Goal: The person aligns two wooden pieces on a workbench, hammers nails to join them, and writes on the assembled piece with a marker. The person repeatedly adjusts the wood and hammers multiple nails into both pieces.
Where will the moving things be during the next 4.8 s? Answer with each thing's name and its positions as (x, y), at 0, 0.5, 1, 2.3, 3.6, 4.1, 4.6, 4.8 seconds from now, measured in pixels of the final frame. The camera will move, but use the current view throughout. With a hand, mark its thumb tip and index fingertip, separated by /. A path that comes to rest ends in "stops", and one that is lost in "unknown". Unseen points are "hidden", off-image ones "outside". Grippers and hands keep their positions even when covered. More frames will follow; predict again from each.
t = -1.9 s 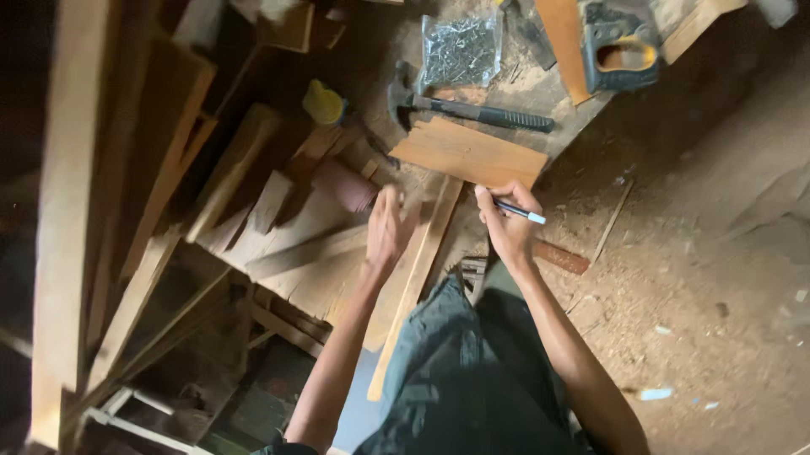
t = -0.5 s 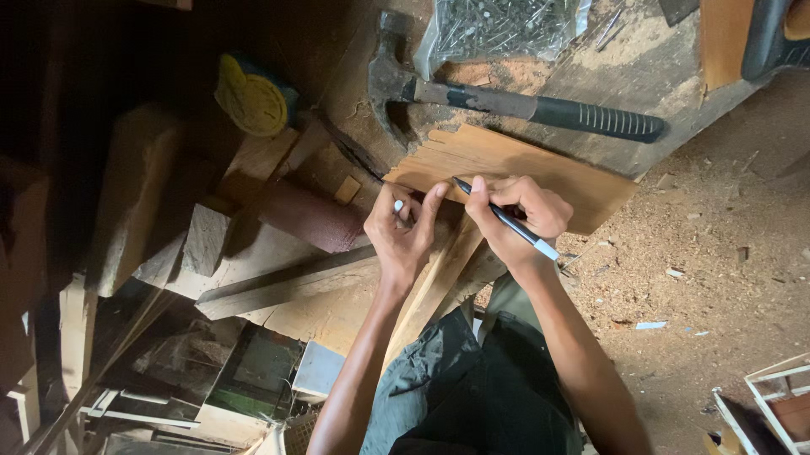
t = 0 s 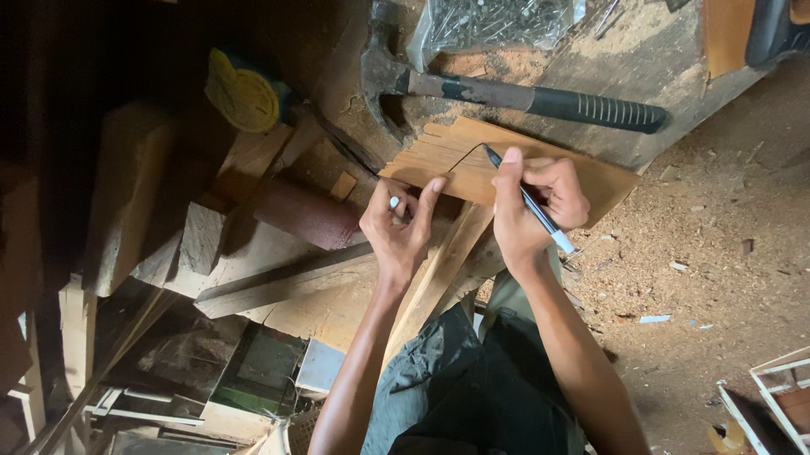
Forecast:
black marker with white end: (530, 201) (520, 214) (528, 208) (546, 208) (561, 212) (560, 216) (559, 220) (562, 223)
right hand: (512, 157)/(525, 181) (492, 173)/(509, 199) (501, 166)/(514, 193) (526, 167)/(541, 193) (549, 169)/(551, 201) (547, 172)/(553, 206) (545, 178)/(552, 212) (546, 179)/(554, 213)

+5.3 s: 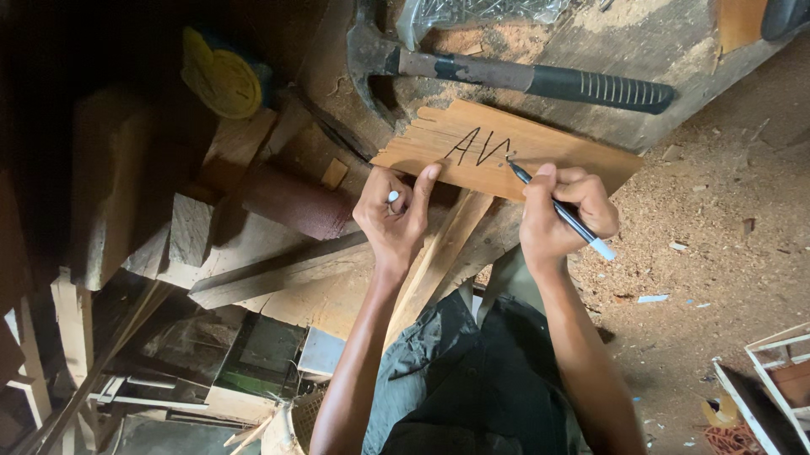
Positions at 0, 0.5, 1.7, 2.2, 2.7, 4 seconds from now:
black marker with white end: (561, 210) (561, 217) (577, 219) (587, 215) (591, 212) (607, 219)
right hand: (547, 166)/(555, 202) (548, 173)/(554, 208) (566, 176)/(572, 210) (577, 173)/(577, 202) (582, 172)/(583, 204) (602, 181)/(598, 209)

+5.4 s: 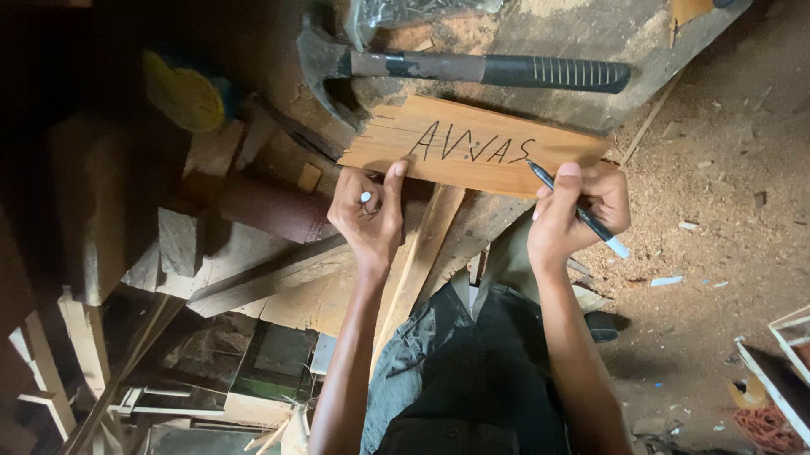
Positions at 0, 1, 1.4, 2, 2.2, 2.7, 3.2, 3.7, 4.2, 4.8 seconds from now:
black marker with white end: (578, 209) (595, 443) outside (569, 196) (569, 189) (564, 193) (567, 200) (566, 196) (574, 202) (652, 355)
small white marker cap: (364, 197) (405, 310) (420, 354) hidden hidden hidden hidden hidden hidden hidden
left hand: (397, 163)/(370, 208) (359, 312)/(380, 317) (408, 350)/(426, 336) (450, 279)/(426, 265) (454, 279)/(428, 264) (454, 288)/(430, 275) (455, 285)/(430, 269) (456, 283)/(429, 271) (457, 283)/(431, 269) (424, 294)/(425, 277)
right hand: (573, 166)/(572, 189) (558, 420)/(564, 396) (542, 451)/(541, 427) (515, 204)/(521, 194) (514, 198)/(521, 188) (514, 199)/(520, 191) (516, 204)/(521, 194) (516, 204)/(520, 194) (518, 210)/(522, 200) (582, 338)/(578, 329)

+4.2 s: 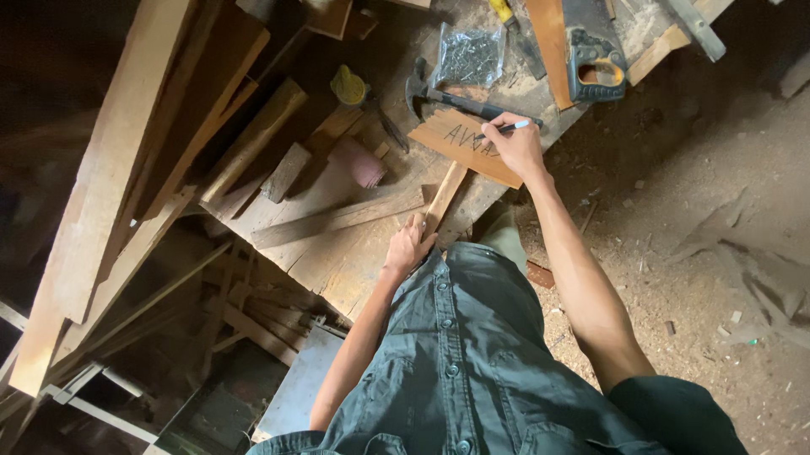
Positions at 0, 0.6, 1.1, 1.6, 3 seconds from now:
black marker with white end: (504, 129) (533, 201) (494, 214) (477, 221) (439, 209)
small white marker cap: hidden hidden (433, 204) (437, 209) (404, 196)
left hand: (434, 236)/(421, 223) (418, 224)/(417, 226) (423, 196)/(436, 198) (425, 201)/(439, 202) (406, 194)/(414, 199)
right hand: (485, 127)/(486, 132) (505, 192)/(504, 190) (474, 212)/(473, 209) (458, 220)/(461, 215) (473, 223)/(466, 213)

